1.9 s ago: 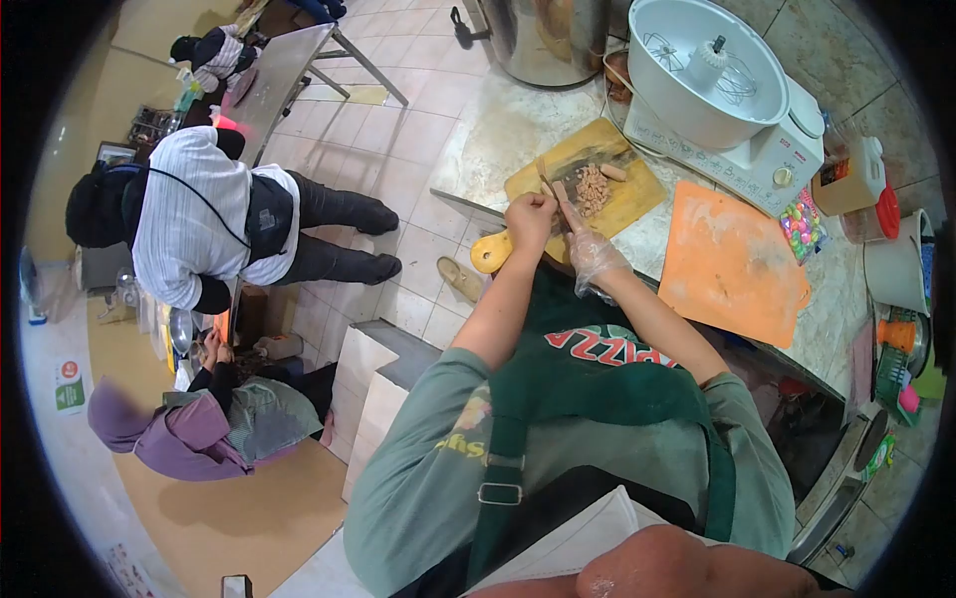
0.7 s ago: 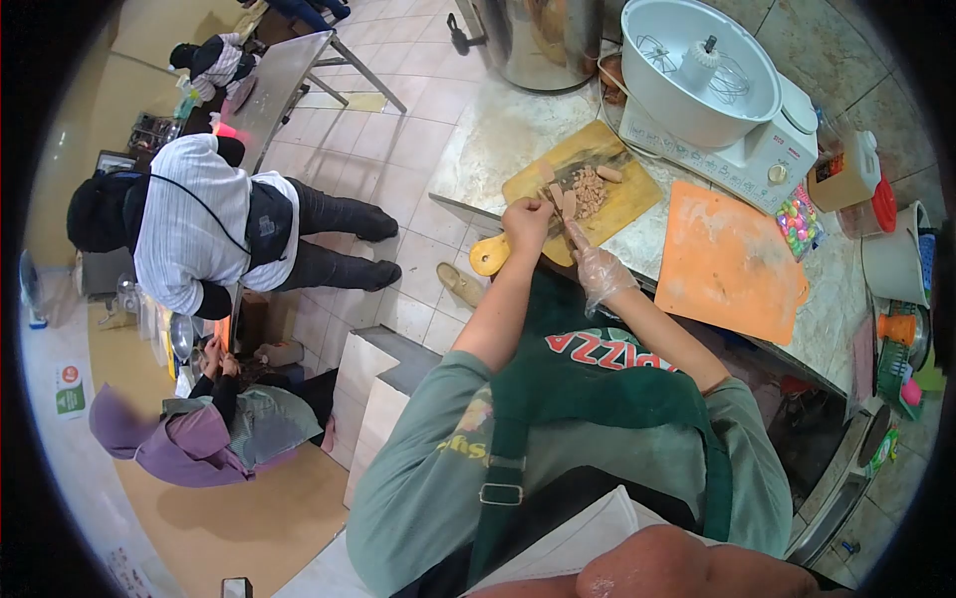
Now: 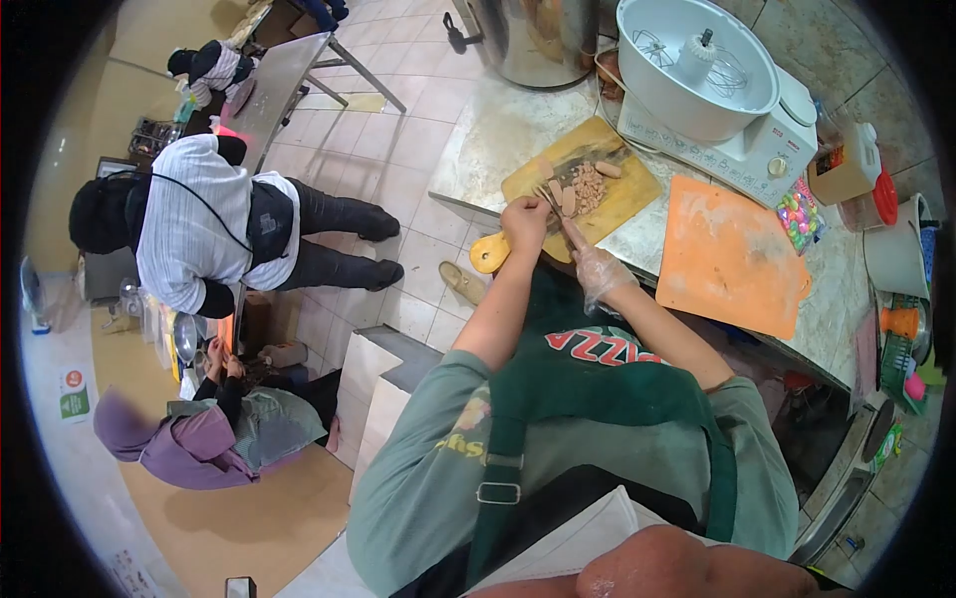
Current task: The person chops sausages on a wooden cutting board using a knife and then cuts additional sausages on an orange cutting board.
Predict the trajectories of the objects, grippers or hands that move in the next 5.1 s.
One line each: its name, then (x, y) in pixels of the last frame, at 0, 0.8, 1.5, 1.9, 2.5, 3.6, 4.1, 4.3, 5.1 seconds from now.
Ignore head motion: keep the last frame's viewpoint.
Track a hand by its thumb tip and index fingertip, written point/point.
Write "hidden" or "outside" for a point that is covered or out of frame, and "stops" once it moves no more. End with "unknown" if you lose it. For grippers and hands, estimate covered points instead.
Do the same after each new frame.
red-handled kitchen knife: (562, 218) (576, 228) (559, 223) (565, 228) (569, 237) (554, 209) (574, 233) (575, 240) (562, 245)
left hand: (544, 203)/(539, 204) (538, 201)/(529, 201) (537, 201)/(532, 201) (538, 202)/(531, 202) (537, 204)/(528, 203) (542, 203)/(524, 194) (543, 198)/(538, 192) (567, 197)/(549, 182) (550, 165)/(537, 157)
right hand: (575, 254)/(566, 217) (605, 279)/(592, 239) (589, 269)/(571, 227) (595, 273)/(577, 230) (598, 281)/(582, 240) (578, 256)/(564, 212) (610, 286)/(588, 238) (611, 286)/(586, 243) (594, 282)/(570, 246)

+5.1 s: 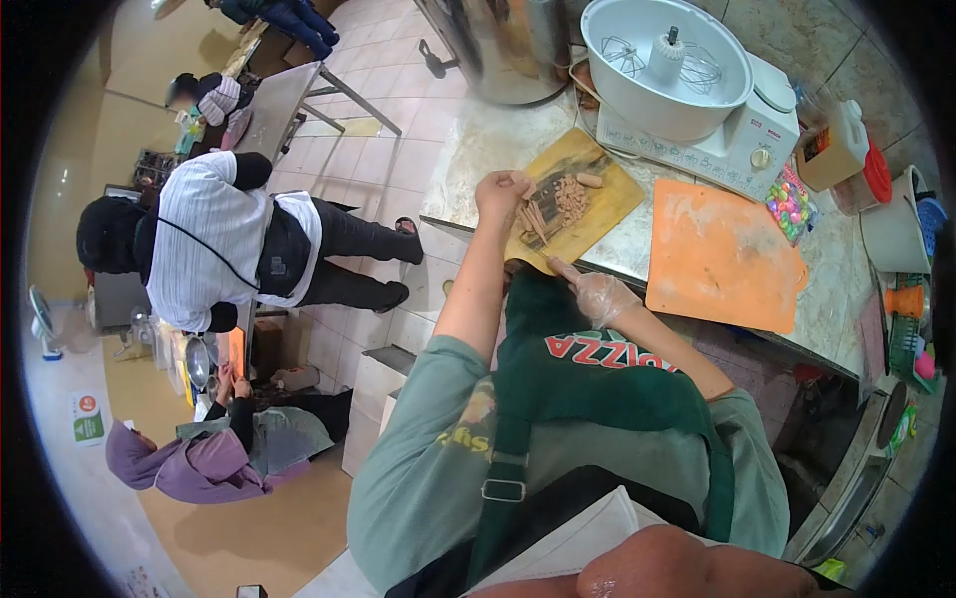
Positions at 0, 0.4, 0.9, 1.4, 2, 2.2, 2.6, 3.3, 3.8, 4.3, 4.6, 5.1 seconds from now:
red-handled kitchen knife: (547, 259) (546, 247) (545, 244) (552, 241) (553, 238) (549, 240) (543, 246) (540, 236) (552, 252) (539, 235) (541, 242) (547, 249)
short sausage half: (529, 188) (532, 189) (526, 204) (521, 220) (519, 223) (525, 224) stops
left hand: (531, 181)/(519, 174) (535, 185)/(520, 177) (545, 187)/(534, 168) (521, 213)/(502, 196) (514, 216)/(501, 214) (522, 214)/(512, 215) (514, 220)/(504, 220) (519, 219)/(516, 220) stops
right hand: (581, 293)/(555, 259) (569, 283)/(553, 252) (567, 279)/(554, 246) (571, 272)/(561, 239) (563, 267)/(557, 231) unknown

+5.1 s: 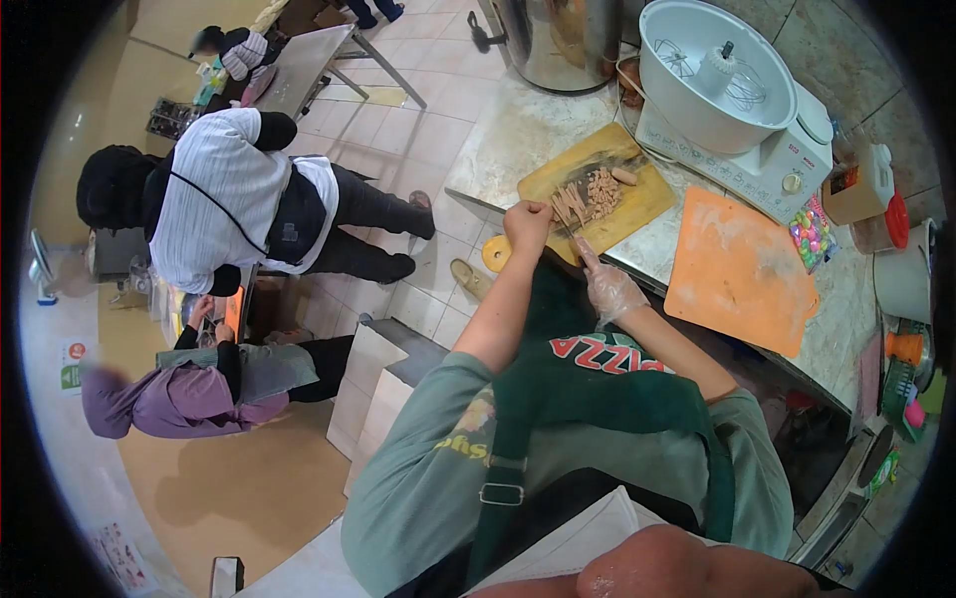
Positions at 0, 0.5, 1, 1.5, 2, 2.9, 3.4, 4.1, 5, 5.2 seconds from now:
red-handled kitchen knife: (575, 239) (567, 229) (568, 233) (588, 244) (624, 233) (598, 227) (600, 225) (607, 225) (588, 214) (600, 231)
left hand: (546, 209)/(543, 211) (546, 211)/(542, 212) (547, 210)/(542, 210) (549, 205)/(540, 204) (586, 203)/(558, 181) (560, 221)/(552, 180) (547, 222)/(543, 195) (575, 209)/(575, 191) (574, 201)/(572, 200) (574, 203)/(573, 200)
right hand: (590, 274)/(581, 237) (590, 269)/(573, 226) (592, 278)/(576, 234) (608, 282)/(599, 247) (639, 278)/(636, 240) (606, 254)/(600, 220) (615, 265)/(609, 229) (614, 256)/(612, 222) (601, 245)/(595, 212) (617, 273)/(611, 239)

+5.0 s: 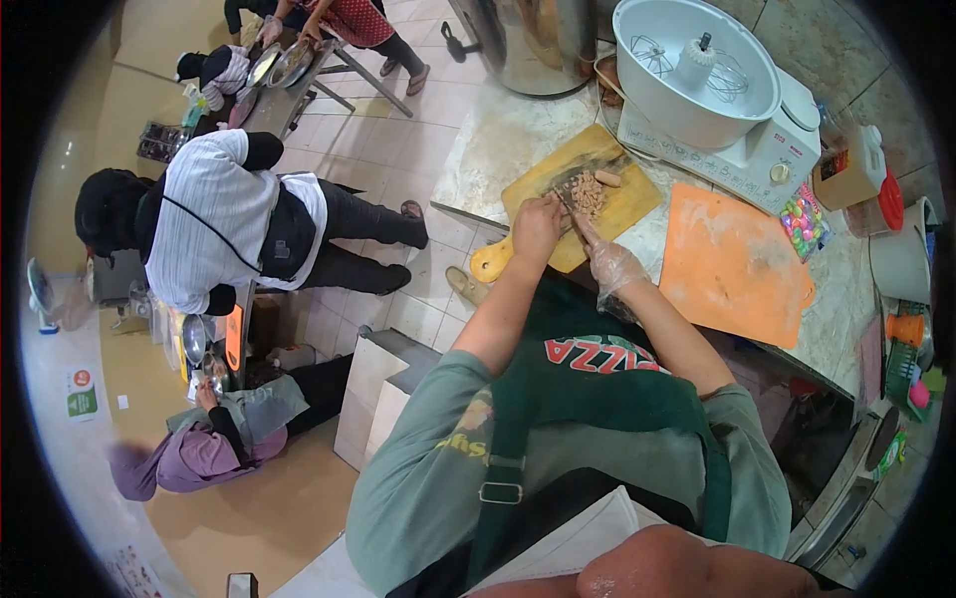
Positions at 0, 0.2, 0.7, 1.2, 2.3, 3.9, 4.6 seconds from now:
red-handled kitchen knife: (574, 218) (587, 235) (571, 217) (586, 234) (573, 226) hidden hidden
right hand: (588, 249)/(581, 215) (605, 276)/(598, 242) (583, 248)/(576, 214) (603, 271)/(597, 234) (591, 260)/(583, 225) unknown

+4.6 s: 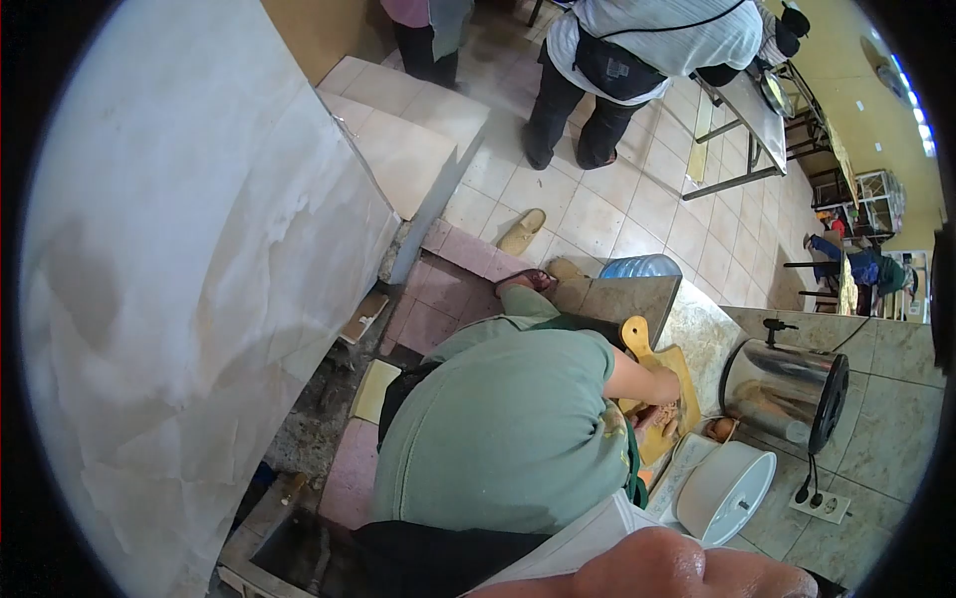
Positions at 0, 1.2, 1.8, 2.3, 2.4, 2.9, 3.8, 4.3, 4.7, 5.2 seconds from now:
right hand: (632, 417)/(657, 403) (612, 428)/(639, 422) (629, 419)/(651, 410) (613, 429)/(639, 421) (615, 432)/(642, 424) (628, 418)/(652, 408) (625, 423)/(649, 413) (627, 412)/(653, 402) (616, 429)/(642, 420) (626, 412)/(651, 401)

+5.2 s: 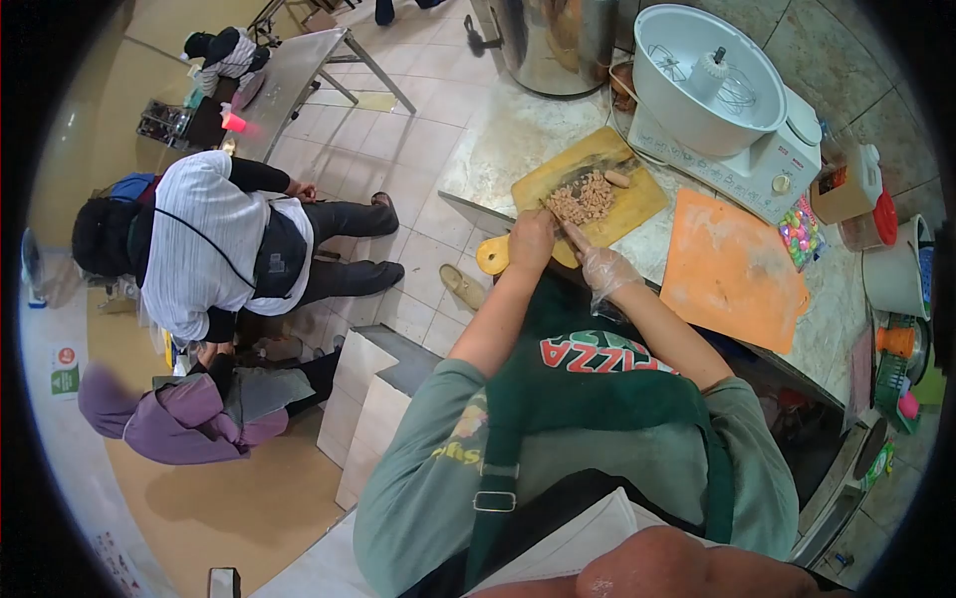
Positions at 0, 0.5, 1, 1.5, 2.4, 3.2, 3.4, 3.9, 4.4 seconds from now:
red-handled kitchen knife: (563, 226) (577, 243) (571, 240) (562, 234) (568, 247) (593, 238) (569, 250) (568, 235) (560, 243)
left hand: (551, 221)/(549, 221) (549, 223)/(545, 222) (547, 221)/(545, 221) (545, 221)/(544, 221) (539, 218)/(532, 218) (550, 210)/(543, 205) (529, 207)/(524, 204) (533, 221)/(529, 219) (535, 223)/(530, 222)
right hand: (583, 258)/(572, 224) (595, 273)/(585, 236) (593, 276)/(580, 239) (584, 270)/(573, 234) (593, 284)/(581, 247) (607, 272)/(601, 236) (589, 277)/(579, 245) (585, 267)/(575, 233) (579, 275)/(568, 242)

